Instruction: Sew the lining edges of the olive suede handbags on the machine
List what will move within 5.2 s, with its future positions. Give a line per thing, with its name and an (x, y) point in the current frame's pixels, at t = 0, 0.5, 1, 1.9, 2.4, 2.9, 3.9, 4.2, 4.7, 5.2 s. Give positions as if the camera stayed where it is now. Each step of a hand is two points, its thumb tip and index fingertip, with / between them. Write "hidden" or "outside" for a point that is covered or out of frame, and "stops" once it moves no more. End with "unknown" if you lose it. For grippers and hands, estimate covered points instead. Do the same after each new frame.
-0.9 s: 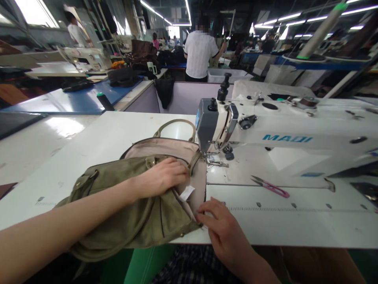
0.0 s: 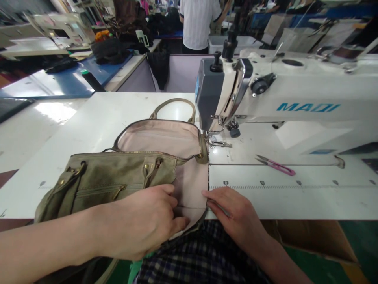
olive suede handbag with pink lining: (130, 188) (141, 179) (143, 178) (147, 165) (149, 146) (141, 179) (139, 192) (139, 192) (140, 190) (137, 188)
left hand: (165, 239)/(180, 232) (192, 170)/(210, 161) (191, 173)/(200, 165) (191, 153)/(202, 151) (177, 129)/(180, 137) unknown
right hand: (211, 200)/(201, 196) (206, 202)/(197, 202) (210, 214)/(195, 208) (216, 184)/(202, 183) (210, 162)/(200, 161) (213, 172)/(200, 168) (213, 165)/(205, 160) (212, 161)/(206, 152) (208, 158)/(201, 156) (208, 161)/(201, 161)

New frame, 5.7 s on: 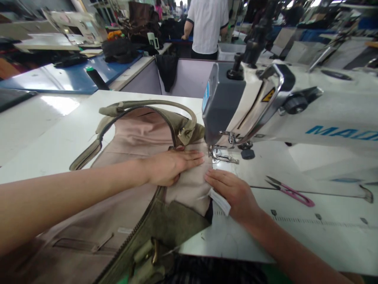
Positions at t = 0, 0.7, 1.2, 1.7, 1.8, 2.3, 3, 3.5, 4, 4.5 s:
olive suede handbag with pink lining: (133, 189) (134, 187) (129, 189) (136, 186) (137, 184) (144, 175) (145, 160) (147, 161) (148, 161) (153, 152)
left hand: (176, 173)/(205, 160) (174, 274)/(187, 210) (139, 236)/(180, 223) (202, 202)/(214, 182) (198, 197)/(206, 178) (198, 179)/(203, 164) (167, 220)/(195, 191) (186, 200)/(198, 199) (188, 199)/(203, 192) (193, 189)/(207, 185)
right hand: (216, 184)/(204, 179) (220, 211)/(208, 192) (205, 227)/(199, 235) (209, 234)/(201, 234) (209, 235)/(201, 236) (214, 214)/(205, 212) (208, 200)/(205, 197) (214, 207)/(206, 206) (222, 210)/(206, 206) (222, 197)/(205, 188)

